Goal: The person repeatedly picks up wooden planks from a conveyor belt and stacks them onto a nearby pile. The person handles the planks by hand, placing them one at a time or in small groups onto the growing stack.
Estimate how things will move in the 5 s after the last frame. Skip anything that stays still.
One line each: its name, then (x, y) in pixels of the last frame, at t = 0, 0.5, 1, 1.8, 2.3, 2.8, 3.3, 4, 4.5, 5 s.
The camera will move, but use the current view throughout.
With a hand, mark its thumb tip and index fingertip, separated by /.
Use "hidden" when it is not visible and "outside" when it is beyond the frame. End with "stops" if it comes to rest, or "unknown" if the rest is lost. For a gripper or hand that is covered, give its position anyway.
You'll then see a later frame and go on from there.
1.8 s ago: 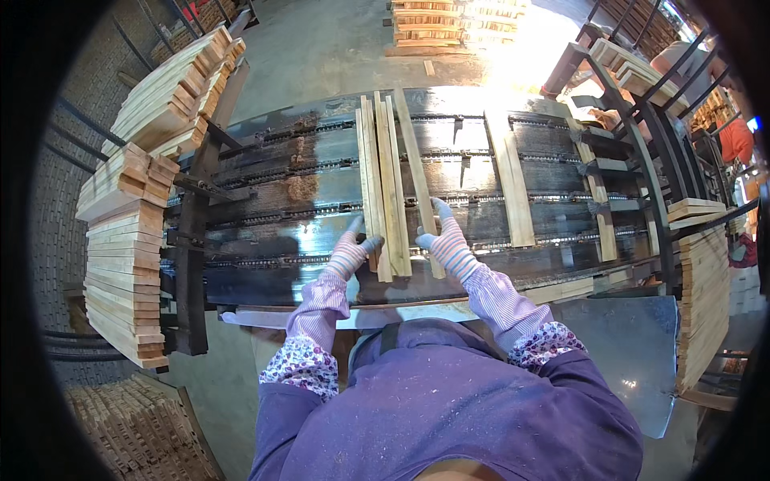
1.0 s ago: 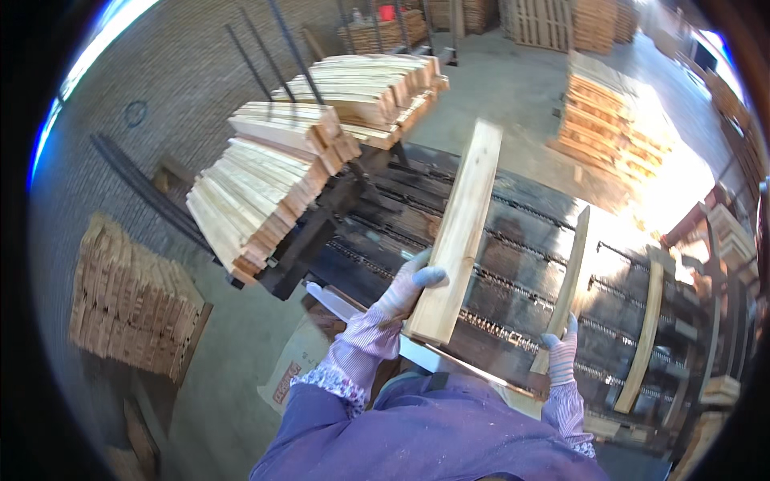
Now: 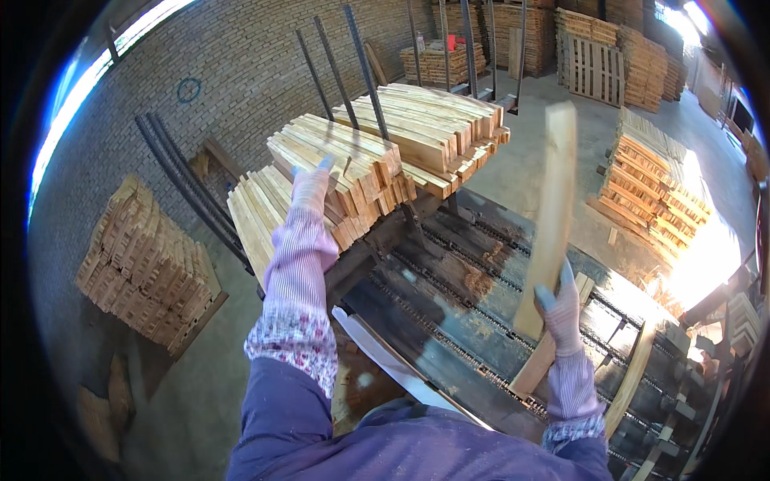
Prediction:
wooden plank: (550, 216) (421, 186) hidden hidden hidden hidden hidden hidden hidden hidden
small bunch of wooden planks: (547, 343) (547, 343) (479, 336) (483, 289) (521, 347) (554, 374) (569, 389) (547, 371) (483, 323) (457, 311)
wooden plank: (628, 379) (628, 379) (628, 379) (628, 379) (598, 367) (610, 402) (606, 413) hidden hidden hidden
wooden plank: hidden hidden (616, 406) (616, 406) (616, 406) (598, 406) (585, 405) (580, 402) (533, 219) (424, 185)
left hand: (335, 161)/(314, 170) (369, 265)/(363, 237) (468, 359)/(469, 331) (461, 324)/(471, 302) (478, 380)/(495, 367) (518, 404)/(532, 387) (542, 415)/(544, 396) (509, 410)/(517, 398) (455, 378)/(467, 344) (438, 353)/(449, 319)
right hand: (546, 293)/(563, 258) (412, 145)/(399, 127) (340, 182)/(352, 177) (510, 437)/(531, 422) (545, 407)/(573, 395) (565, 426)/(593, 415) (542, 424)/(559, 401) (553, 424)/(558, 401) (534, 286)/(550, 259) (406, 164)/(399, 150)

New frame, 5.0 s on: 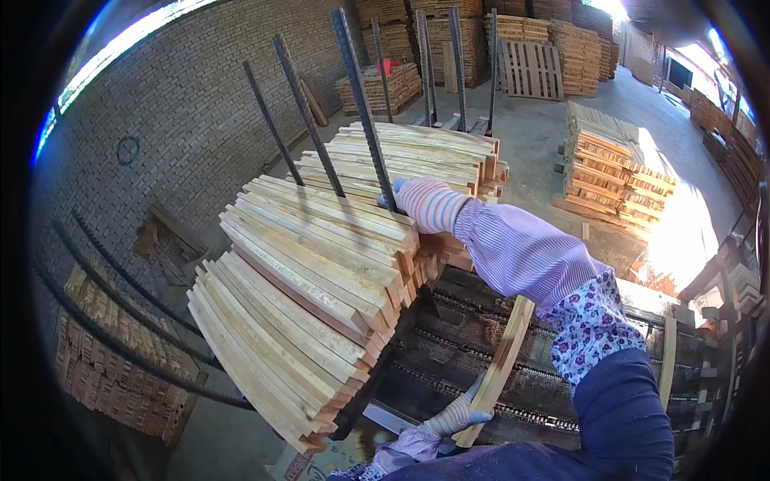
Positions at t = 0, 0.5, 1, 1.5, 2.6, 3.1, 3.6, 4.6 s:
small bunch of wooden planks: (499, 367) (503, 322) (555, 350) (582, 370) (575, 318) (271, 286) (284, 286) (286, 284)
wooden plank: (668, 361) (668, 361) (583, 350) (628, 378) (626, 388) (601, 281) (414, 79) (427, 110)
left hand: (492, 415)/(488, 373) (495, 394)/(498, 354) (533, 413)/(538, 381) (555, 433)/(559, 412) (564, 438)/(527, 378) (298, 281)/(278, 291) (292, 276)/(269, 272) (304, 243)/(240, 232)
right hand: (409, 216)/(395, 198) (525, 256)/(540, 214) (570, 386)/(561, 369) (603, 417)/(632, 391) (616, 405)/(615, 388) (602, 327)/(602, 290) (493, 128)/(478, 92) (408, 287)/(365, 266)

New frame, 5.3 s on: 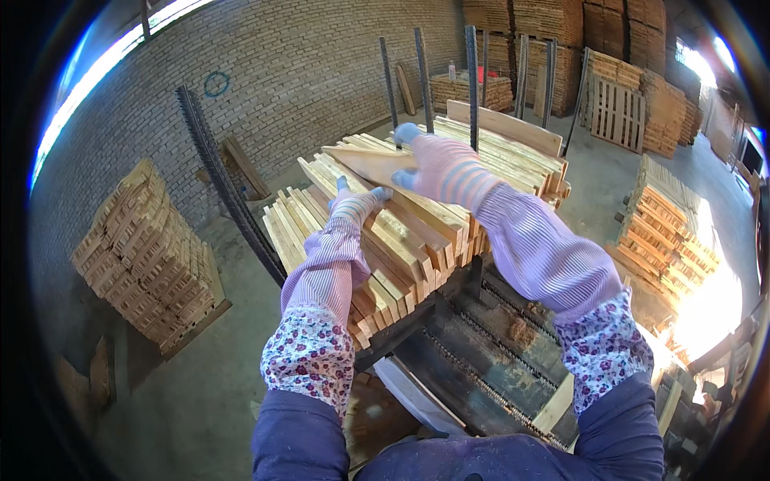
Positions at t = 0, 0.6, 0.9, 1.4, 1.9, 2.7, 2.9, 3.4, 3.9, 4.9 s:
wooden plank: (371, 162) (682, 179) (696, 339) (638, 405) (638, 403) (617, 409) (615, 416) (612, 431) hidden hidden
bundle of wooden planks: (556, 404) (556, 404) (556, 404) (559, 339) (578, 372) (603, 381) (596, 382) (626, 448) (652, 476) (657, 450)
wooden plank: hidden hidden hidden (675, 451) (675, 451) (675, 451) (675, 451) (675, 451) (675, 451) (678, 433)
left hand: (386, 192)/(339, 180) (399, 184)/(355, 163) (442, 188)/(411, 147) (513, 383)/(520, 354) (517, 432)/(534, 391) (543, 430)/(559, 388) (540, 418)/(550, 374) (571, 461)/(570, 448) (617, 429)/(609, 428) (589, 480)/(585, 455)
right hand: (401, 171)/(404, 159) (671, 275)/(689, 225) (645, 414)/(661, 377) (596, 455)/(622, 439) (588, 462)/(618, 443) (588, 445)/(605, 432) (593, 457)/(605, 438) (580, 473)/(593, 447) unknown

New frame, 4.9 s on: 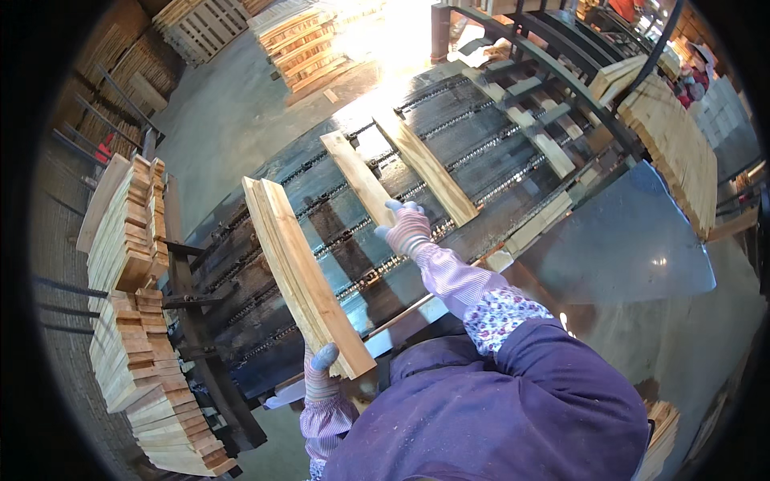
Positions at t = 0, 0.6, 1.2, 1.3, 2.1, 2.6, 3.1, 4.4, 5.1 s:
bundle of wooden planks: (303, 277) (363, 214) (376, 209) (364, 214) (314, 235) (333, 279) (437, 174) (436, 162) (368, 167)
wooden plank: (360, 180) (425, 151) (611, 172) (667, 238) hidden hidden hidden hidden hidden
wooden plank: (427, 168) (419, 160) (404, 204) (404, 204) (404, 204) (418, 174) (477, 146) (539, 124) (510, 95)
left hand: (332, 348)/(329, 317) (401, 263)/(388, 242) (398, 251)/(404, 245) (383, 256)/(395, 254) (353, 333)/(349, 294) (401, 357)/(383, 324) (496, 220)/(473, 203) (514, 203)/(475, 208) (605, 190)/(552, 202)
right hand: (381, 234)/(393, 204) (427, 207)/(432, 178) (554, 255)/(537, 215) (592, 300)/(571, 261) (441, 258)/(448, 214) (453, 213)/(445, 180) (499, 185)/(498, 151) (564, 157)/(550, 133) (551, 130)/(529, 109)

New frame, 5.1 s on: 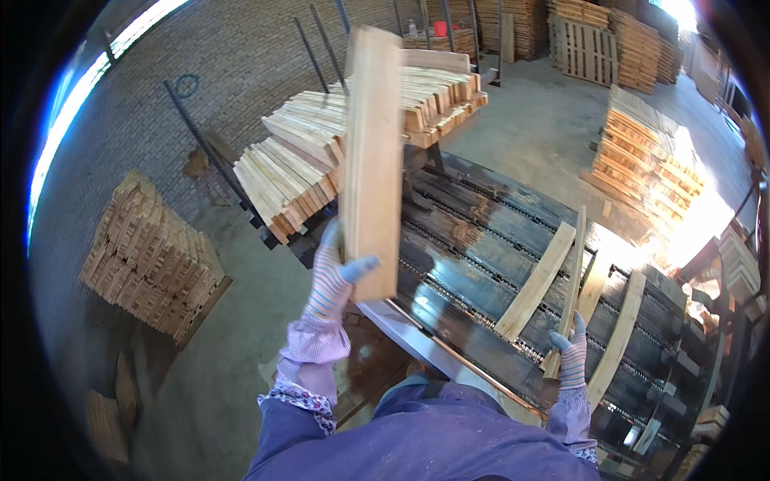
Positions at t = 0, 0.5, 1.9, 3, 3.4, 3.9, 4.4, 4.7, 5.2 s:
bundle of wooden planks: (373, 162) (286, 155) (297, 167) hidden hidden hidden hidden hidden hidden
wooden plank: (574, 286) (587, 266) hidden hidden hidden hidden hidden hidden hidden
bundle of wooden planks: (537, 280) (537, 280) (489, 202) (538, 252) (598, 314) (597, 323) (598, 329) (609, 340) (664, 350)
wooden plank: (618, 337) (618, 337) (618, 337) (621, 304) (616, 319) (613, 321) (632, 328) (630, 344) hidden
left hand: (378, 261)/(357, 219) (319, 149)/(282, 160) (474, 269)/(469, 242) (502, 276)/(508, 274) (567, 358)/(570, 321) (570, 372)/(571, 347) (559, 363)/(559, 360) (569, 381)/(564, 357) (594, 406)/(594, 379)
right hand: (552, 338)/(571, 312) (570, 324)/(587, 294) (526, 84)/(533, 68) (576, 368)/(606, 353) (574, 343)/(577, 335) (565, 347)/(573, 339) (591, 362)/(576, 352) (587, 358)/(571, 351) (631, 390)/(665, 374)

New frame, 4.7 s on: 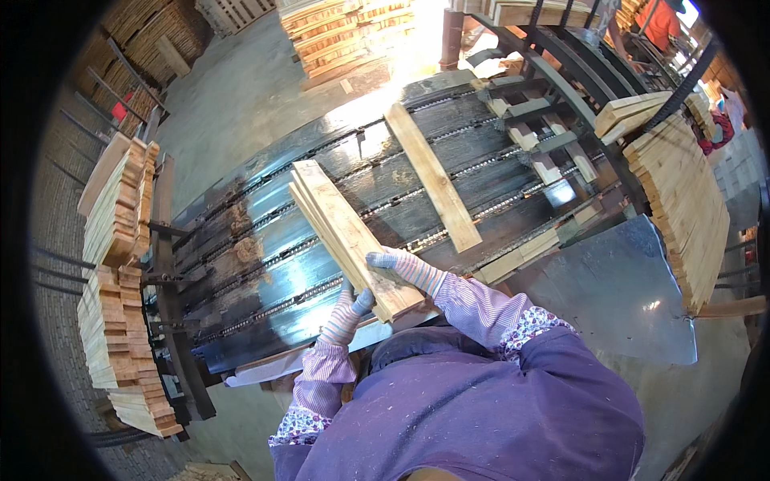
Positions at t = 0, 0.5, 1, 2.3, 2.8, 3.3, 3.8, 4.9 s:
bundle of wooden planks: (349, 240) (449, 162) (448, 167) (417, 180) (448, 172) (475, 168) (589, 305) hidden
wooden plank: (433, 177) (433, 177) (411, 172) (458, 158) (548, 126) hidden hidden hidden
wooden plank: hidden (503, 136) (503, 136) (470, 167) (476, 161) (528, 147) (542, 123) (637, 52)
left hand: (371, 289)/(362, 265) (433, 266)/(413, 245) (435, 251)/(403, 217) (458, 245)/(436, 229) (498, 223)/(454, 203) (523, 220)/(500, 210) (635, 315)/(521, 329) outside
right hand: (368, 255)/(361, 255) (460, 215)/(480, 172) (457, 220)/(481, 180) (464, 195)/(462, 173) (464, 203)/(449, 198) (501, 186)/(480, 183) (532, 158)/(501, 151) (614, 100)/(571, 68)

